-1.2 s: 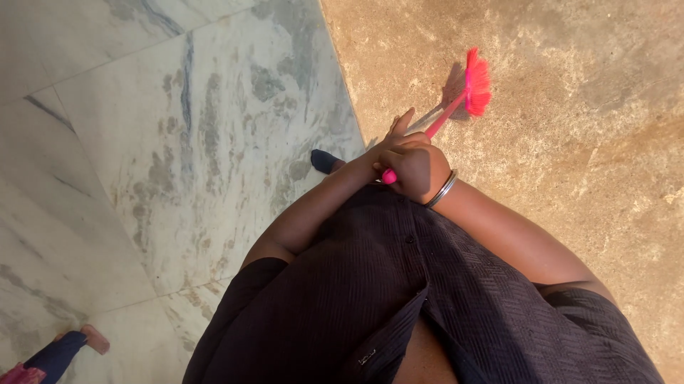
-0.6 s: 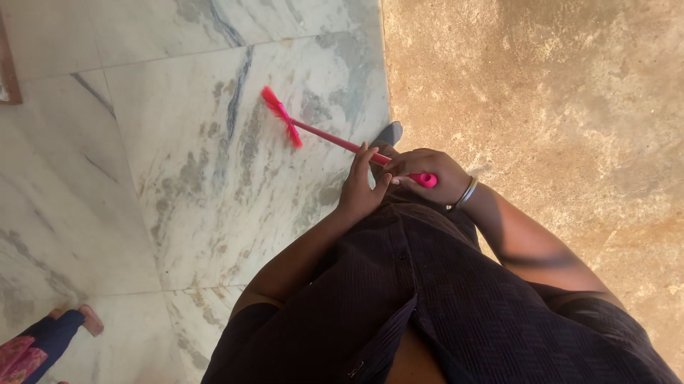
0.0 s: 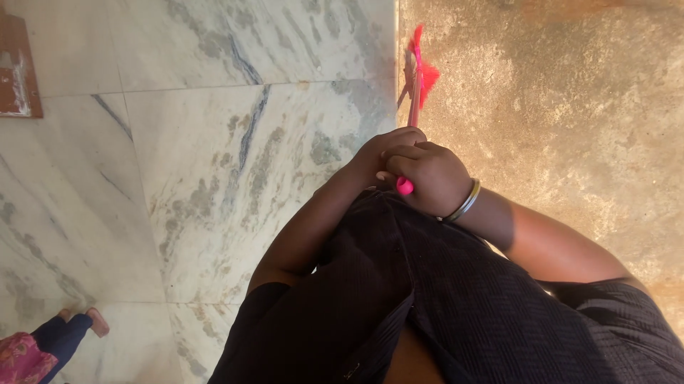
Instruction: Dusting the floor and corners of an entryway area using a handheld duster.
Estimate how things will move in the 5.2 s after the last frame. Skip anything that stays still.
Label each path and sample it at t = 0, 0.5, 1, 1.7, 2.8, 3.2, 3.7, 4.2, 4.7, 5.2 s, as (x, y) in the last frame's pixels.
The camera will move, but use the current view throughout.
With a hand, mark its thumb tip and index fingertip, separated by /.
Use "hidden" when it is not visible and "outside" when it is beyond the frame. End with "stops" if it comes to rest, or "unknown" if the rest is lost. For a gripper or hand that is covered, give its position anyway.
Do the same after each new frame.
pink long-handled duster: (414, 111) (280, 62) outside outside outside outside outside outside outside outside
left hand: (416, 168)/(421, 152) (327, 86)/(323, 70) outside outside outside outside outside outside outside outside
right hand: (380, 179)/(388, 169) (330, 72)/(335, 74) outside outside outside outside outside outside outside outside

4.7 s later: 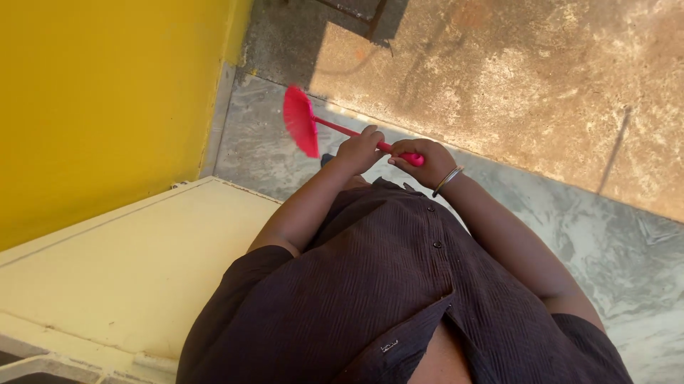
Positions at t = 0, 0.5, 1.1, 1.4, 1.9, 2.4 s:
pink long-handled duster: (342, 130) (501, 238) (496, 225) (536, 263) (531, 237) (514, 349)
left hand: (385, 154)/(379, 144) (486, 291)/(496, 276) (468, 260)/(470, 251) (500, 313)/(504, 304) (483, 257)/(481, 250) (457, 369)/(459, 356)
right hand: (392, 166)/(393, 156) (506, 344)/(522, 347) (490, 303)/(491, 305) (574, 371)/(587, 377) (513, 275)/(524, 272) outside

